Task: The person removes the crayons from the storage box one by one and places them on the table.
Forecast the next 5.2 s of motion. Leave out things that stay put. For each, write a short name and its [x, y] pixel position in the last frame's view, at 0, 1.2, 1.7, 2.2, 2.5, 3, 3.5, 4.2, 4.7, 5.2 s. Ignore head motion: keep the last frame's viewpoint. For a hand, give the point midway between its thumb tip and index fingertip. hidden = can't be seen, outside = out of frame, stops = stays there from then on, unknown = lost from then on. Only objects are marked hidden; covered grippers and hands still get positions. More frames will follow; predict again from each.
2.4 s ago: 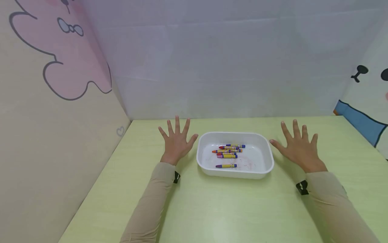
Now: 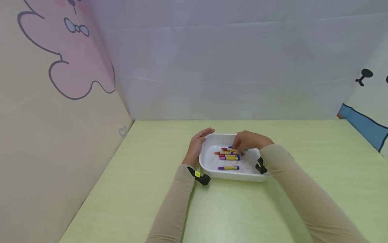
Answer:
dark red crayon: [231, 150] [233, 145] [250, 129] [276, 128] [283, 133] [285, 139] [287, 142] stops
right hand: [235, 151] [236, 146] [253, 132] [278, 131] [285, 136] [288, 142] [288, 144] [288, 136] [267, 126] [240, 133]

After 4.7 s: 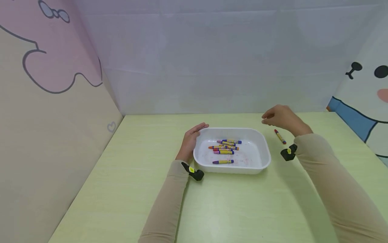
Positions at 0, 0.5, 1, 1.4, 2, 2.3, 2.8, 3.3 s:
red-orange crayon: [218, 147] [218, 147] [218, 147] [218, 147] [219, 149] [220, 145] [231, 135] [260, 121]
right hand: [261, 121] [234, 128] [223, 143] [219, 148] [220, 151] [222, 147] [233, 137] [262, 124]

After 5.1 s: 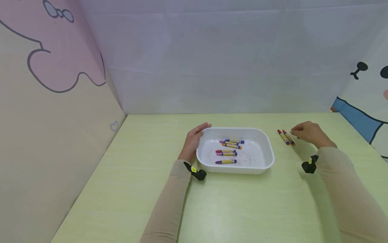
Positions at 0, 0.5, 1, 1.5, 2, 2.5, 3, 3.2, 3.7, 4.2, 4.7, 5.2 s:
light orange crayon: [232, 146] [232, 146] [232, 146] [232, 146] [231, 145] [231, 146] [233, 143] [235, 138] [249, 125] [269, 120] [286, 126] [292, 133]
right hand: [291, 131] [268, 120] [242, 130] [236, 141] [236, 146] [236, 148] [238, 145] [240, 141] [253, 129] [271, 123] [288, 130] [296, 137]

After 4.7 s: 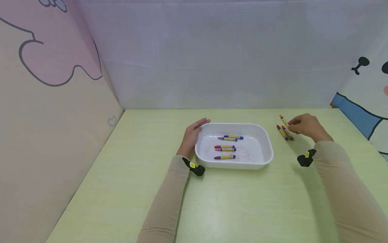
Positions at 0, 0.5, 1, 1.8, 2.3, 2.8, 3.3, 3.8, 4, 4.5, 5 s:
light orange crayon: [285, 122] [291, 129] [291, 132] stops
right hand: [287, 127] [295, 133] [295, 135] [289, 125] [267, 116] [244, 122] [234, 134] [232, 139] [232, 140] [232, 143] [235, 141]

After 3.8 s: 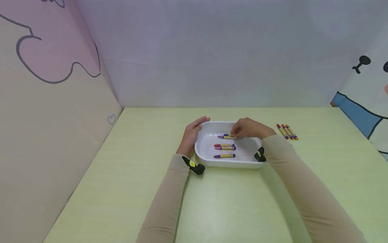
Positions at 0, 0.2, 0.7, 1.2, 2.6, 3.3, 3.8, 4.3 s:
light purple crayon: [227, 137] [227, 137] [228, 139] [230, 139] [279, 118] [293, 126] [295, 130] [296, 131]
right hand: [233, 137] [232, 138] [232, 142] [236, 140] [281, 121] [298, 130] [299, 134] unknown

